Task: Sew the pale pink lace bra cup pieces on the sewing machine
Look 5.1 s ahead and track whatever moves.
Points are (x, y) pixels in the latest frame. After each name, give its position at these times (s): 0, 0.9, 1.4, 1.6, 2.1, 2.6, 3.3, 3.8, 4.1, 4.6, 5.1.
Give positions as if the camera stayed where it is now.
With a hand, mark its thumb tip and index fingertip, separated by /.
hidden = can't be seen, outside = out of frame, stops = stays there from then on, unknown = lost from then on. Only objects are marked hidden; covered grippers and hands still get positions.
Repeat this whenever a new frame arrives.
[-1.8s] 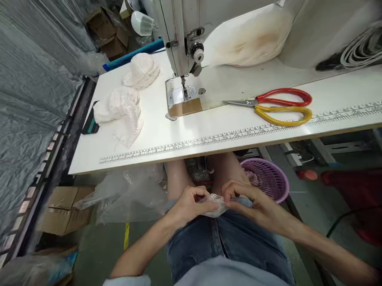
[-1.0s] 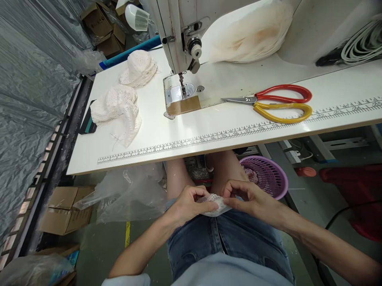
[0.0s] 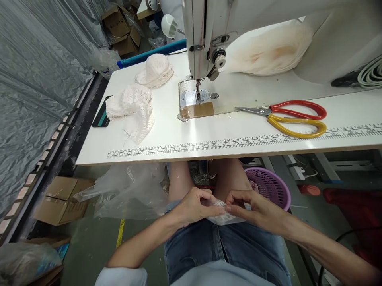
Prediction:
pale pink lace cup with mesh lining: (222, 213) (202, 196) (197, 189) (190, 182) (188, 127) (191, 123) (189, 110) stops
left hand: (230, 211)/(222, 213) (196, 208)/(195, 200) (201, 184)/(198, 185) (195, 172)/(187, 175) (197, 108)/(189, 104) (198, 107)/(190, 101) (185, 87)/(189, 91) (187, 96)/(197, 97) unknown
right hand: (225, 207)/(231, 215) (204, 186)/(220, 193) (200, 175)/(211, 186) (195, 167)/(208, 178) (208, 104)/(212, 110) (216, 102)/(203, 109) (212, 98)/(198, 103) (213, 96)/(200, 102) (212, 94)/(200, 101) (214, 96)/(202, 101) (215, 93)/(202, 99)

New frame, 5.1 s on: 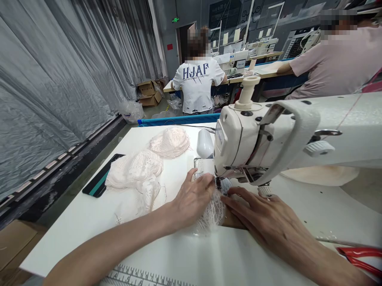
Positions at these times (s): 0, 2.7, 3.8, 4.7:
pale pink lace cup with mesh lining: (138, 198) outside outside outside
left hand: (202, 193)/(217, 190) outside outside unknown

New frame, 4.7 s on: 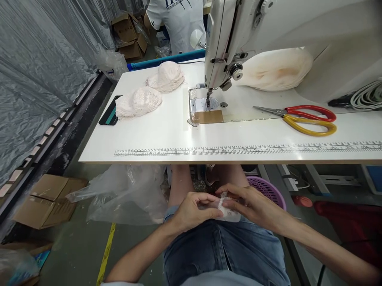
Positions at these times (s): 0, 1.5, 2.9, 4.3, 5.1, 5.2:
pale pink lace cup with mesh lining: (227, 210) (215, 216) stops
left hand: (225, 212)/(224, 203) (211, 229)/(212, 220) (217, 223)/(218, 220) (210, 222)/(211, 219) (213, 222)/(213, 219) (213, 221)/(213, 219)
right hand: (224, 200)/(217, 196) (222, 214)/(223, 218) (219, 219)/(219, 221) (220, 217)/(224, 217) (216, 215)/(218, 219) (215, 216)/(217, 219)

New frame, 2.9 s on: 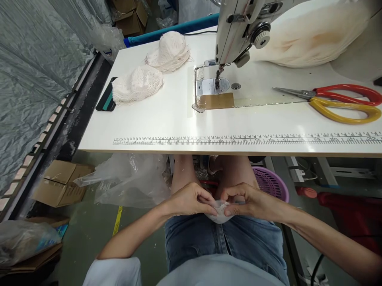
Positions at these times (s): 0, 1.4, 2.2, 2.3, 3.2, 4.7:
pale pink lace cup with mesh lining: (219, 211) (217, 211) (217, 209) (217, 208) (145, 104) hidden
left hand: (220, 215)/(221, 211) (213, 214)/(213, 210) (216, 214)/(215, 210) (216, 213)/(215, 210) (95, 105)/(131, 96) (139, 78)/(136, 77)
right hand: (223, 213)/(223, 212) (224, 210)/(228, 210) (219, 208)/(221, 210) (219, 208)/(220, 210) (146, 49)/(162, 63) (156, 72)/(156, 74)

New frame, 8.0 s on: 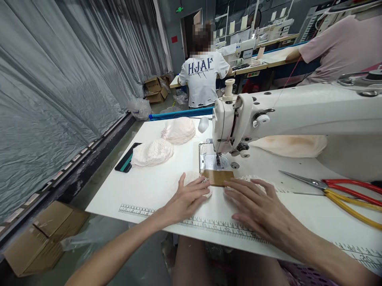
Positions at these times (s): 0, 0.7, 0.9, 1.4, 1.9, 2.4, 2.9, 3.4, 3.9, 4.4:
pale pink lace piece: (251, 200) (243, 199) (245, 200) (262, 204) stops
sheer mesh lining piece: hidden hidden hidden hidden hidden (277, 147) (346, 177) outside outside outside
left hand: (207, 199)/(217, 191) (202, 214)/(215, 198) (203, 218)/(219, 205) (204, 211)/(221, 197) (209, 217)/(224, 202) (267, 213)/(283, 200) (328, 158)/(318, 156) unknown
right hand: (233, 213)/(222, 192) (229, 204)/(218, 204) (250, 215)/(236, 195) (352, 202)/(344, 184) (300, 157)/(295, 160) (273, 139)/(274, 132) outside (314, 252)/(347, 281) outside outside

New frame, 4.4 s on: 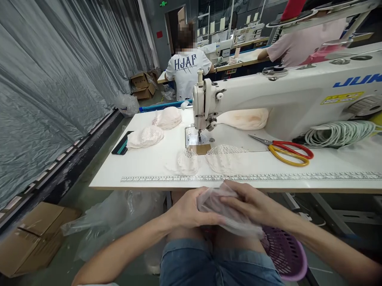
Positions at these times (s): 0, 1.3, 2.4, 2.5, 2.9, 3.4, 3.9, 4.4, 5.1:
pale pink lace piece: (226, 160) (226, 160) (226, 160) (226, 160) (226, 160) (226, 160) (226, 160) (229, 151) (231, 139)
sheer mesh lining piece: (227, 210) (237, 160) (237, 160) (237, 160) (237, 160) (237, 160) (237, 160) (233, 154) (234, 142)
sheer mesh lining piece: hidden (239, 125) (254, 167) (240, 183) (210, 214) (187, 209) (180, 164) (183, 167) (183, 168)
left hand: (224, 215)/(220, 204) (230, 168)/(229, 160) (294, 148)/(273, 157) (271, 169)/(252, 177) (216, 220)/(219, 217) (190, 210)/(188, 210) (172, 155)/(176, 158) (179, 152)/(181, 148) (182, 147)/(182, 152)
right hand: (222, 196)/(228, 202) (236, 120)/(236, 116) (262, 135)/(265, 143) (250, 158)/(256, 161) (211, 184)/(224, 190) (199, 212)/(210, 212) (196, 161)/(193, 163) (232, 163)/(229, 153) (194, 152)/(188, 150)

